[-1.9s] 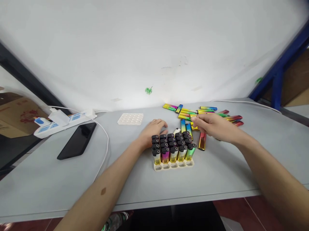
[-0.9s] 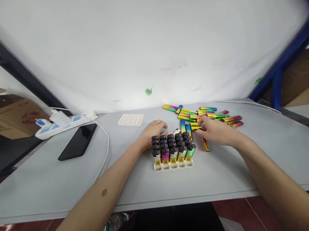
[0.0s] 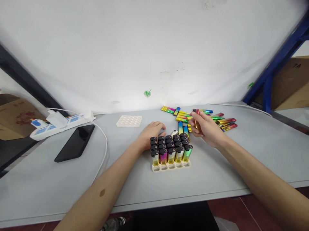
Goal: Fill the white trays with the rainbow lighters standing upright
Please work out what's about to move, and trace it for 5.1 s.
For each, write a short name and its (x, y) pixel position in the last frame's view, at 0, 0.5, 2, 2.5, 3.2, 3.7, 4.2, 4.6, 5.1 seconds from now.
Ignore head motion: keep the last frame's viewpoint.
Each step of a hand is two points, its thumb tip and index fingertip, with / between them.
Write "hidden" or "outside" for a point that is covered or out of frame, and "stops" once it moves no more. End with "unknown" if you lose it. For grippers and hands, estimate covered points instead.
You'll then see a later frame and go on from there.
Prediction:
red and gold lighter: (196, 120) (203, 119) (201, 120) (201, 123) (208, 121) (174, 158) (157, 160) (157, 163) (156, 164)
right hand: (190, 113)/(194, 118) (202, 107)/(202, 123) (199, 108)/(200, 124) (196, 116)/(200, 126) (213, 106)/(208, 114) (171, 160)/(176, 153) (153, 166)/(158, 159) (152, 170)/(155, 156) (182, 122)/(183, 121)

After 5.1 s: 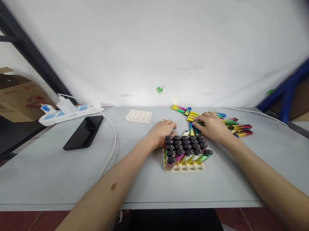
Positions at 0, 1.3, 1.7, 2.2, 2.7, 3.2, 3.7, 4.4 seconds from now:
blue and gold lighter: (192, 129) hidden (205, 117) (204, 120) (203, 121) (202, 122) (205, 122) (178, 162)
right hand: (194, 123)/(194, 122) (199, 112)/(191, 121) (210, 107)/(199, 117) (204, 113)/(200, 119) unknown

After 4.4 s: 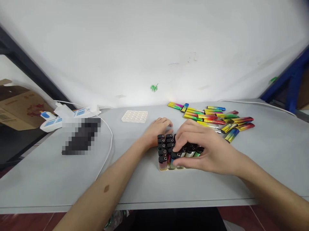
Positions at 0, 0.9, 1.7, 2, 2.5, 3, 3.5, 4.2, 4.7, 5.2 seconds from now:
blue and gold lighter: (198, 130) (198, 130) (194, 114) (198, 116) (201, 116) (201, 116) (199, 117) (197, 118) (193, 140) (180, 159)
silver and gold lighter: (181, 131) (181, 131) (181, 131) (181, 131) (176, 130) (171, 128) (175, 128) (173, 128) stops
left hand: (171, 130)/(172, 129) (172, 130)/(172, 127) (171, 130)/(174, 129) (170, 131)/(178, 131) (169, 132)/(180, 130) (175, 133)/(174, 126) (172, 136)/(176, 124) (173, 136)/(174, 125) stops
right hand: (175, 163)/(177, 154) (194, 113)/(196, 119) (195, 112)/(195, 118) (195, 107)/(192, 121) (200, 109)/(202, 120) (200, 107)/(201, 121) (198, 111)/(200, 122) (195, 110)/(197, 117) (198, 122)/(197, 121) (180, 162)/(181, 151)

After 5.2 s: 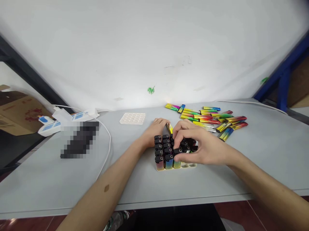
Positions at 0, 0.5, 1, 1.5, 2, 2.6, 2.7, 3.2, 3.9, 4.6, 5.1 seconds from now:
silver and gold lighter: (169, 128) (173, 123) (184, 118) (196, 114) (197, 115) (195, 117) (195, 117) (193, 118) (194, 115) (189, 155) (187, 158)
left hand: (169, 136)/(171, 126) (176, 133)/(172, 112) (173, 132)/(171, 112) (171, 138)/(177, 134) (171, 136)/(177, 134) (173, 133)/(177, 133) (173, 133)/(177, 133) (174, 133)/(177, 133) (174, 133)/(177, 133) (172, 134)/(178, 134) (172, 136)/(177, 136)
right hand: (176, 161)/(178, 151) (186, 115)/(184, 121) unknown

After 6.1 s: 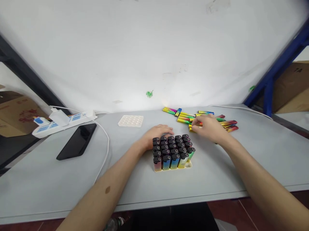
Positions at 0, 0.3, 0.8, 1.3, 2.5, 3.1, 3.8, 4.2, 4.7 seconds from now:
silver and gold lighter: (192, 128) (187, 132) (185, 129) (184, 127) (194, 120) (194, 122) (193, 121) (193, 121) (201, 127)
right hand: (193, 126)/(194, 128) (188, 134)/(184, 131) (189, 134)/(189, 132) (189, 126)/(187, 123) (188, 117)/(194, 120) (192, 115)/(197, 127) (192, 114)/(197, 128) (193, 113)/(195, 127) (199, 116)/(201, 123)

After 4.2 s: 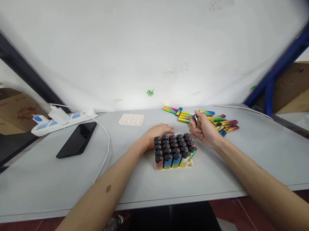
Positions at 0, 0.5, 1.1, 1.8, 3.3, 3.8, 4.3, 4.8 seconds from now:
silver and gold lighter: (195, 120) (204, 126) (195, 154) (193, 157) hidden hidden hidden hidden
white tray of upright lighters: (174, 155) (174, 155) (174, 155) (174, 155) (175, 150) (152, 146) (130, 137) (128, 121)
empty white tray: (131, 119) (131, 119) (131, 119) (131, 119) (131, 119) (131, 119) (160, 123) (169, 142)
left hand: (172, 135)/(175, 135) (171, 135)/(175, 135) (171, 136)/(175, 135) (171, 135)/(174, 135) (203, 160)/(191, 139) (173, 157)/(166, 143) (143, 136)/(143, 125) (139, 119)/(137, 111)
right hand: (194, 112)/(196, 126) (200, 115)/(202, 122) (198, 148)/(196, 143) (197, 156)/(198, 148) (181, 133)/(181, 136) (149, 130)/(142, 122) (164, 130)/(170, 130) (176, 136)/(185, 141)

